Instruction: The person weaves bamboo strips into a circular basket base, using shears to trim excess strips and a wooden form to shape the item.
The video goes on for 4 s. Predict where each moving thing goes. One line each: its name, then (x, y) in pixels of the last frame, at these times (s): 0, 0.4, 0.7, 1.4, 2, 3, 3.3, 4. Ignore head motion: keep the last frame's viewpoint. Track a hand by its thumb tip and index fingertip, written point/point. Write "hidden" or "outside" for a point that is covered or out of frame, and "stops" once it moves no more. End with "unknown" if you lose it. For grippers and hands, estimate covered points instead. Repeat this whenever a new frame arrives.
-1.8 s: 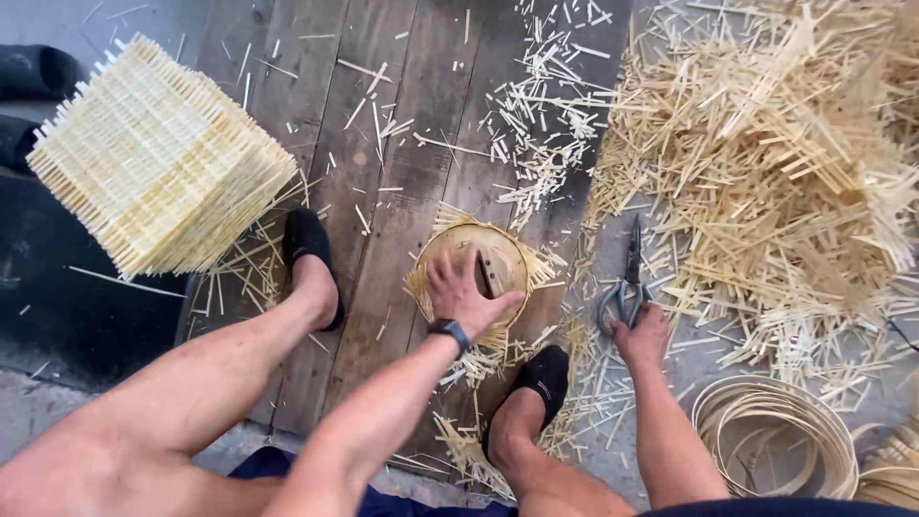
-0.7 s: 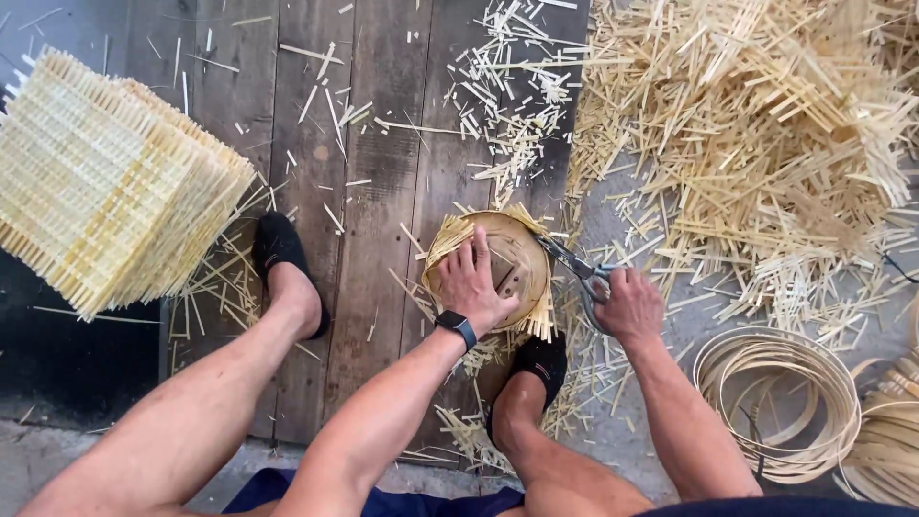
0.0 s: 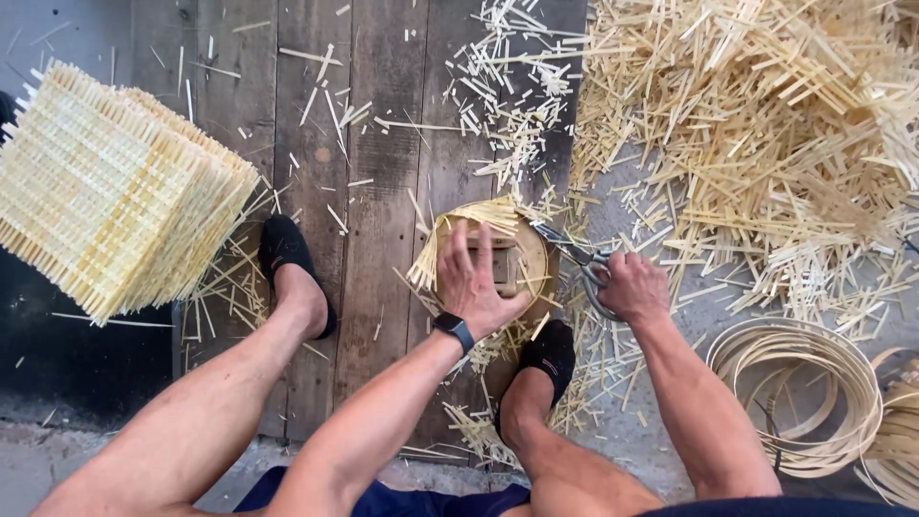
left hand: (521, 298)/(488, 224) (525, 295)/(493, 224) (524, 303)/(502, 228) (538, 282)/(491, 226) (521, 300)/(522, 244) (520, 303)/(503, 231) (515, 318)/(527, 247) (474, 322)/(532, 285)
right hand: (594, 271)/(615, 268) (597, 276)/(613, 267) (590, 280)/(612, 268) (596, 271)/(618, 265) (584, 286)/(606, 251) (597, 271)/(613, 268) (595, 273)/(619, 269) (602, 280)/(621, 275)

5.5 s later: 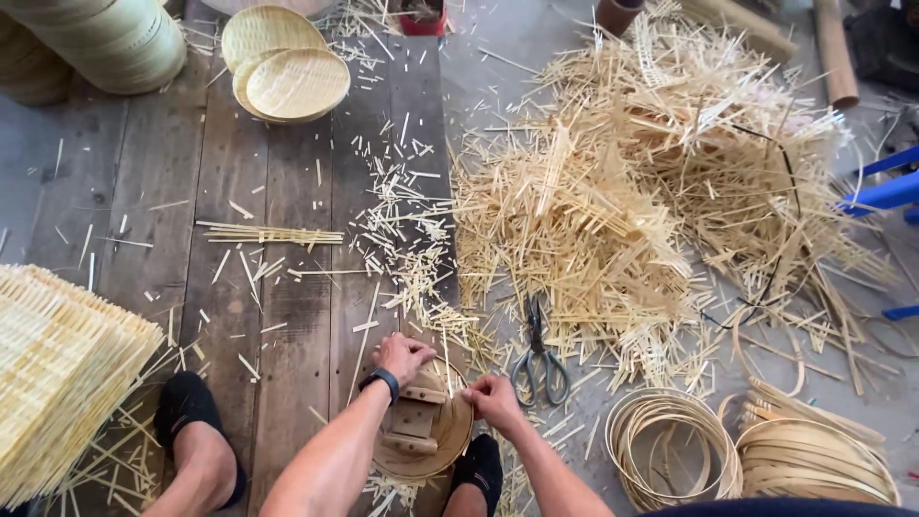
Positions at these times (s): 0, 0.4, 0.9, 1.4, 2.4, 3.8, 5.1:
round wooden form with handle: (418, 416) (422, 397) (424, 369) (420, 369) (456, 375) (478, 374) (389, 366)
round woven bamboo tray: (418, 419) (422, 400) (424, 373) (420, 371) (443, 352) (226, 12) (226, 12)
square woven bamboo mat: (43, 366) (43, 366) (43, 366) (43, 366) (43, 366) (43, 366) outside
left hand: (431, 350)/(422, 344) (379, 371)/(371, 366) (376, 379)/(383, 377) (389, 405)/(392, 397) (425, 367)/(422, 348) (364, 277)/(371, 277) (47, 382)/outside
right hand: (465, 391)/(472, 394) (472, 391)/(475, 392) (475, 385)/(468, 388) (465, 398)/(465, 388) (452, 384)/(475, 357) (498, 382)/(484, 367) (433, 388)/(423, 387)

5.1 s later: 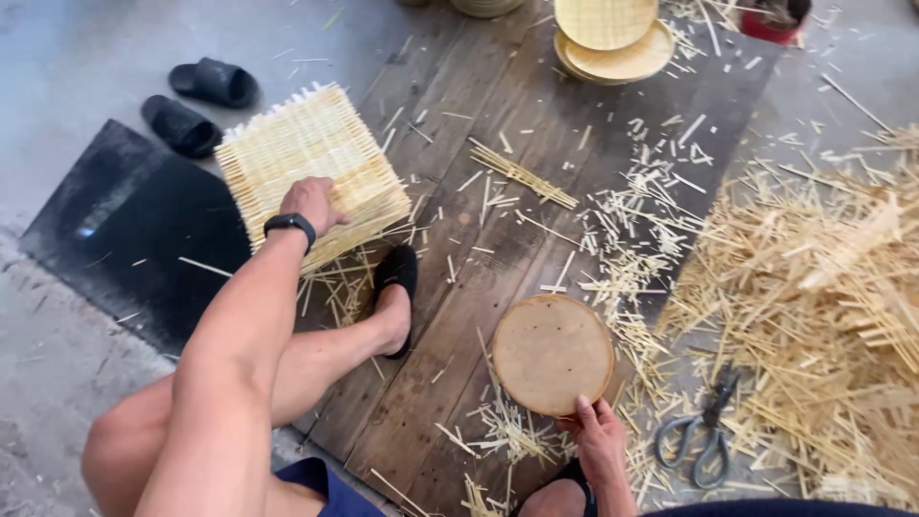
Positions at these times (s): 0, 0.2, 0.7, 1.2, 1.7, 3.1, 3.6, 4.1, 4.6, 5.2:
square woven bamboo mat: (307, 169) (303, 164) (313, 169) (297, 124) (562, 339) (560, 341) (556, 337) (562, 335) (566, 345) (566, 345)
thin bamboo hoop: hidden hidden hidden hidden hidden hidden hidden outside (676, 382) (599, 392)
left hand: (348, 218)/(330, 191) (329, 186)/(325, 179) (351, 255)/(334, 197) (305, 153)/(312, 148) (520, 363)/(531, 366) (513, 396)/(556, 362) (520, 392)/(566, 358) (530, 395)/(574, 356) (615, 299)/(629, 314) (564, 310)/(543, 324)
right hand: (584, 399)/(573, 392) (584, 395)/(572, 396) (581, 396)/(569, 398) (594, 380)/(587, 377) (660, 381)/(617, 366) (593, 390)/(599, 388) (630, 413)/(646, 409) outside (689, 458)/(700, 450) (695, 386)/(701, 431)

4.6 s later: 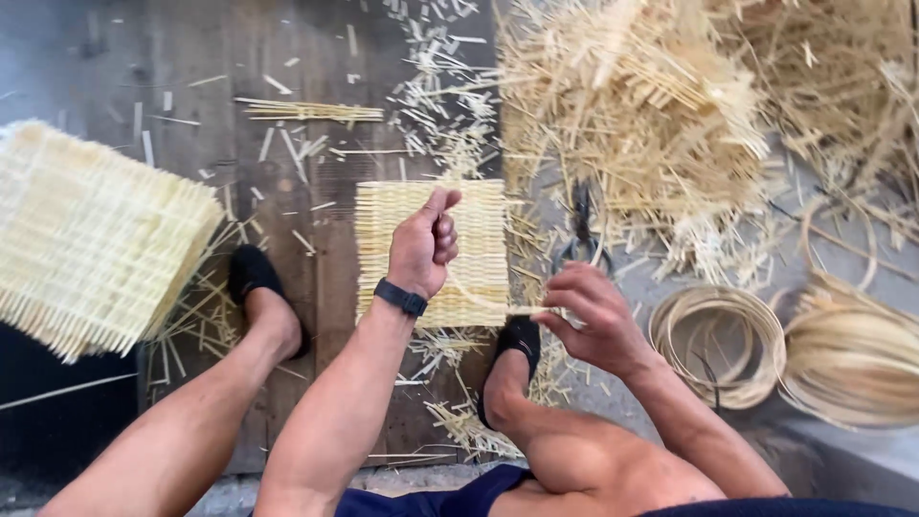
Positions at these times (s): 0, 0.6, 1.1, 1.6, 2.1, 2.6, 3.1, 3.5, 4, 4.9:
square woven bamboo mat: (431, 253) (431, 253) (431, 253) (431, 253) (431, 253) (431, 253) (431, 253) (431, 253) (431, 253) (430, 233)
thin bamboo hoop: (520, 244) (469, 289) (465, 283) (469, 259) (444, 251) (431, 261) (432, 267) (433, 267) (434, 265) (428, 248)
left hand: (437, 196)/(459, 202) (400, 234)/(389, 258) (385, 229)/(382, 255) (379, 231)/(390, 254) (364, 242)/(360, 237) (380, 269)/(371, 262) (380, 269)/(370, 264) (380, 269)/(369, 261) (380, 270)/(371, 266) (417, 199)/(418, 201)
right hand: (553, 304)/(557, 294) (539, 235)/(560, 270) (545, 232)/(563, 272) (557, 230)/(555, 271) (515, 255)/(523, 246) (487, 256)/(492, 251) (487, 258)/(493, 254) (487, 257)/(492, 254) (488, 254)/(494, 251) (397, 303)/(392, 266)

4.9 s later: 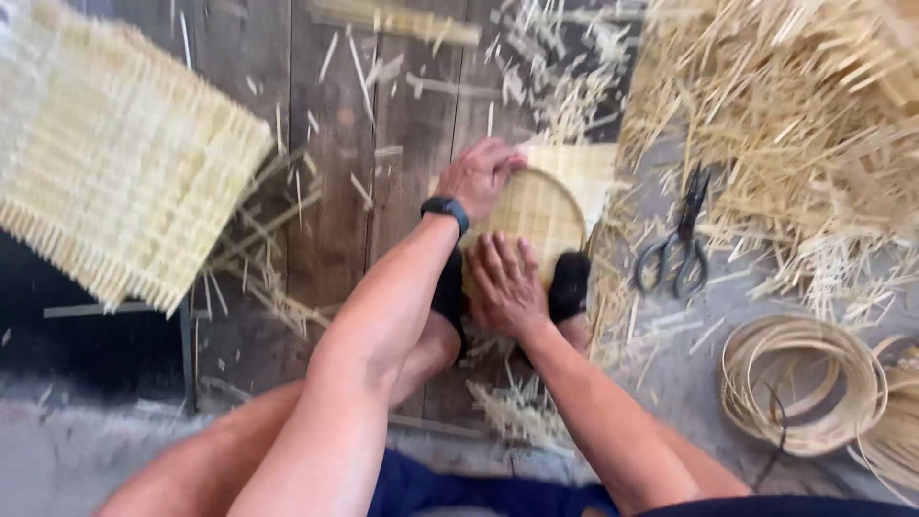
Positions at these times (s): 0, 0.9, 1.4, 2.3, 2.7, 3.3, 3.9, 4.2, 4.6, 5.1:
large metal shears: (682, 237) (682, 237) (682, 237) (647, 309) (622, 297) (592, 298) (612, 285) (606, 275) (604, 275) (613, 281)
round wooden form with handle: hidden hidden (516, 250) (496, 264) (490, 260) (501, 270) (522, 277) stops
square woven bamboo mat: (531, 223) (512, 239) (522, 258) (496, 267) (496, 265) (503, 275) (525, 281) stops
thin bamboo hoop: (520, 233) (509, 238) (514, 253) (496, 264) (490, 262) (501, 272) (522, 277) stops
left hand: (519, 166)/(518, 164) (529, 189)/(517, 156) (485, 309)/(507, 291) (521, 275)/(530, 234) (504, 293)/(541, 242) (523, 306)/(520, 251) (539, 311)/(544, 235) (528, 318)/(553, 244) (529, 323)/(555, 250) (504, 308)/(546, 239)
right hand: (470, 291)/(472, 249) (667, 175)/(652, 187) (686, 310)/(692, 308) (589, 327)/(595, 326) (585, 322)/(598, 333) (569, 317)/(577, 328) (628, 300)/(642, 295) (619, 284)/(635, 283) stops

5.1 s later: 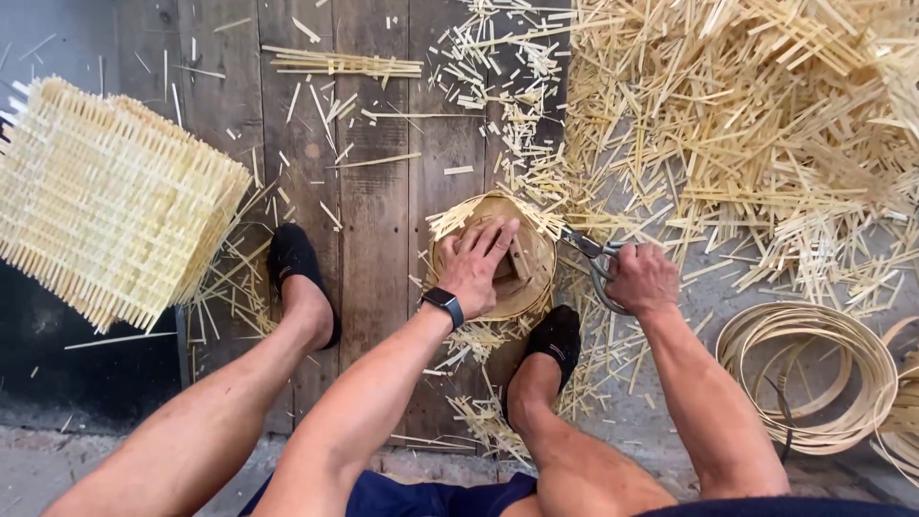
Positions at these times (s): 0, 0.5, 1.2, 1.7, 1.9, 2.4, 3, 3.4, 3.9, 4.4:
large metal shears: (595, 256) (587, 253) (578, 246) (584, 247) (574, 240) (577, 247) (569, 240) (574, 244) (653, 213) (663, 234)
left hand: (485, 289)/(511, 216) (526, 293)/(519, 223) (501, 301)/(521, 239) (520, 296)/(496, 217) (514, 298)/(508, 222) (491, 295)/(504, 218) (524, 299)/(526, 235) (502, 312)/(526, 265) (518, 290)/(518, 253) (496, 206)/(490, 205)
right hand: (610, 259)/(625, 257) (596, 261)/(618, 253) (595, 255)/(611, 248) (606, 262)/(622, 255) (595, 252)/(611, 241) (600, 253)/(611, 242) (591, 262)/(617, 241) (599, 262)/(607, 246) (631, 239)/(658, 238) (557, 264)/(562, 257)

